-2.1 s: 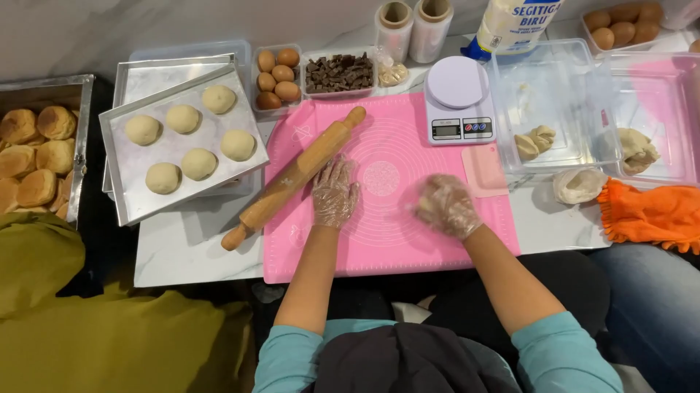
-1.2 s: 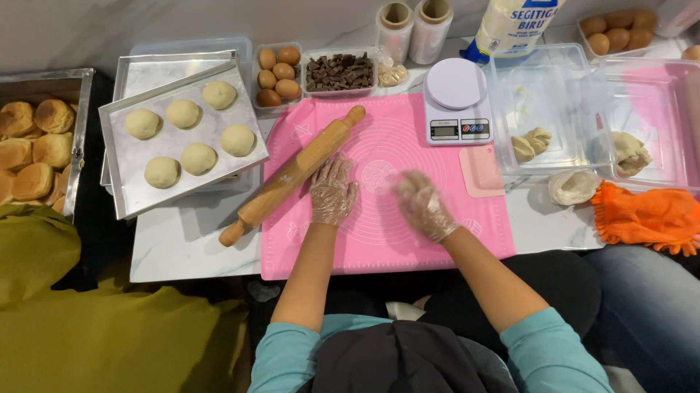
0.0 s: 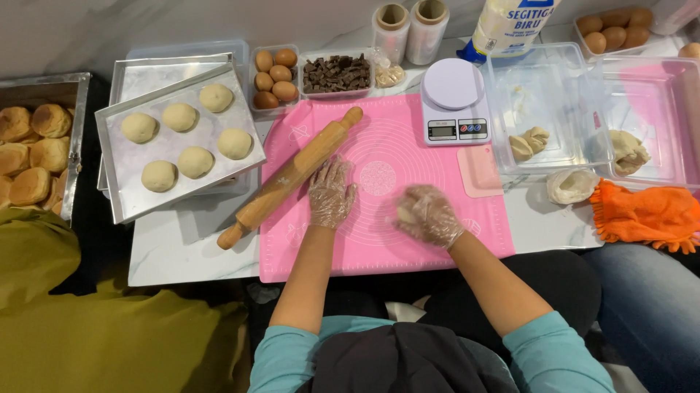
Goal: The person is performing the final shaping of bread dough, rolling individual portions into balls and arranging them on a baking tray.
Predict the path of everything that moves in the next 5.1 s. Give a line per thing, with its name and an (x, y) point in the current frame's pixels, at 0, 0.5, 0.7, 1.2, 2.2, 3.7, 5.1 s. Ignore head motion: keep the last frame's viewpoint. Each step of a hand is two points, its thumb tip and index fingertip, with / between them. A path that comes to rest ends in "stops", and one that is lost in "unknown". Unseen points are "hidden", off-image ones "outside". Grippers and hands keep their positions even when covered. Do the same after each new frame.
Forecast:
small pale dough ball: (408, 213) (435, 181) (403, 216) (416, 203) (439, 180) (410, 186) (408, 199)
right hand: (394, 220)/(395, 203) (402, 189)/(416, 182) (394, 220)/(389, 208) (404, 191)/(420, 180) (404, 204)/(415, 190) (404, 189)/(409, 193) (397, 201)/(400, 183)

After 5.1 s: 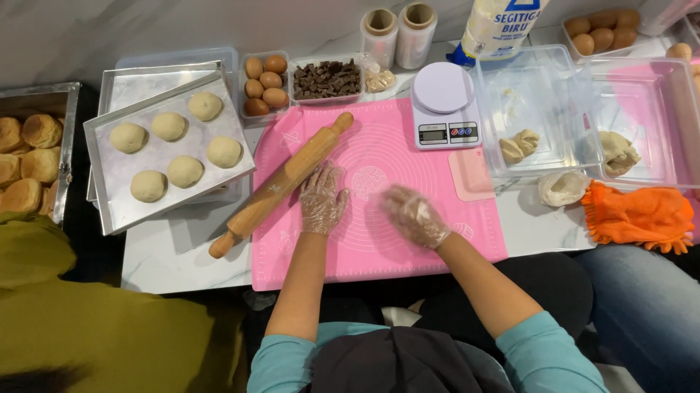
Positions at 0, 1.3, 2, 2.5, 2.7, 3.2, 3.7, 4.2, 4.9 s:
small pale dough ball: (398, 204) hidden hidden (399, 209) (401, 209) (406, 208) (404, 211) (401, 214) (395, 218)
right hand: (387, 207)/(390, 188) (395, 195)/(412, 182) (396, 195)/(412, 176) (393, 212)/(390, 198) (394, 198)/(407, 173) (392, 219)/(393, 198) (394, 194)/(410, 177) (392, 218)/(390, 205) (389, 221)/(386, 212)

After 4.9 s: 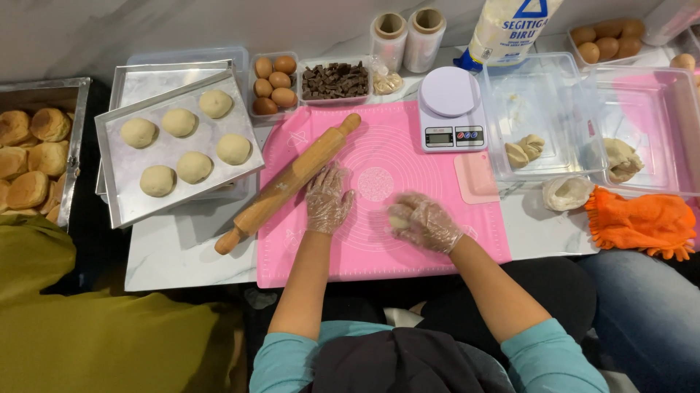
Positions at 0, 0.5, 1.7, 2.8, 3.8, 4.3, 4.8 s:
small pale dough ball: (399, 219) (434, 187) (412, 190) (408, 197) (410, 208) (412, 214) (417, 209)
right hand: (393, 221)/(391, 213) (405, 209)/(417, 190) (403, 198)/(407, 199) (399, 198)/(402, 175) (396, 205)/(410, 177) (406, 206)/(394, 195) (408, 207)/(418, 189)

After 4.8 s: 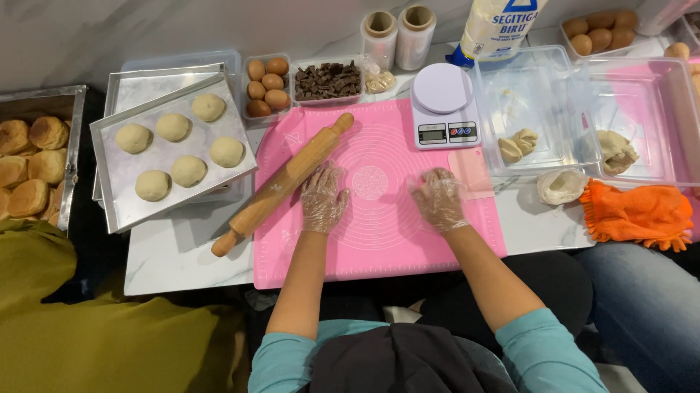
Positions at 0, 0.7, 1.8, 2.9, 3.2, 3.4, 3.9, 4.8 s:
right hand: (402, 205)/(412, 186) (395, 194)/(402, 181) (407, 200)/(414, 192) (398, 194)/(413, 176) (404, 203)/(413, 196) (395, 207)/(407, 205) (399, 212)/(406, 187) (392, 210)/(392, 195)

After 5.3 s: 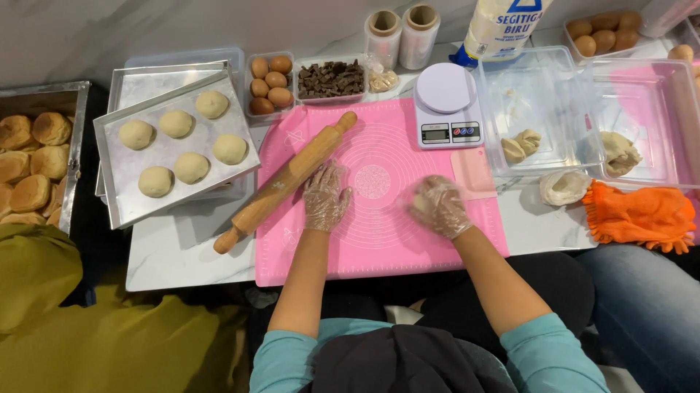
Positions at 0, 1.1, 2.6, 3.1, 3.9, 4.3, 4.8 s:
small pale dough ball: (422, 202) (432, 195) (398, 181) (396, 183) (395, 187) (393, 192) (392, 192)
left hand: (348, 191)/(340, 169) (348, 190)/(341, 168) (387, 213)/(380, 165) (385, 207)/(378, 170) (381, 213)/(378, 170) (369, 210)/(365, 166) (367, 209)/(367, 170)
right hand: (399, 216)/(403, 196) (403, 211)/(408, 193) (389, 215)/(415, 174) (390, 215)/(414, 171) (382, 219)/(413, 178) (387, 215)/(415, 174) (386, 232)/(380, 200)

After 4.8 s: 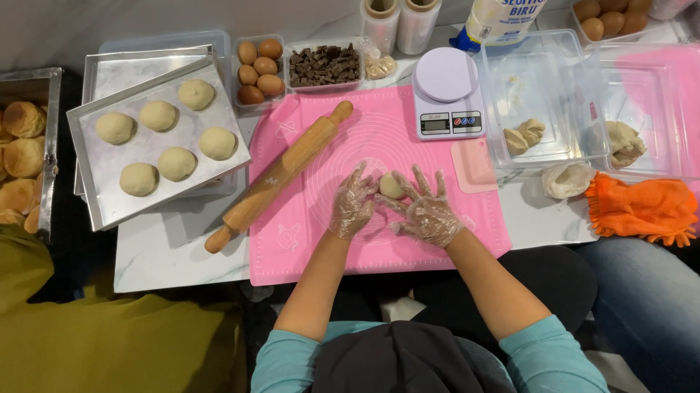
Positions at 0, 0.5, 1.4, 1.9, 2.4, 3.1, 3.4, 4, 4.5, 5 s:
small pale dough ball: (393, 186) (396, 185) (396, 191) (396, 189) (398, 187) (395, 186) (394, 186) (396, 188) (383, 197) (425, 191)
left hand: (367, 203)/(366, 163) (392, 211)/(381, 158) (387, 222)/(386, 173) (380, 211)/(374, 161) (395, 210)/(388, 169) (372, 197)/(381, 183) (380, 206)/(381, 164) (372, 197)/(368, 156) (362, 191)/(363, 164) (353, 185)/(350, 164)
right hand: (387, 228)/(380, 194) (383, 209)/(397, 161) (384, 208)/(409, 171) (389, 211)/(417, 162) (404, 205)/(406, 166) (389, 211)/(414, 171) (383, 217)/(413, 174) (386, 216)/(414, 172) (376, 217)/(366, 188) (392, 193)/(396, 185)

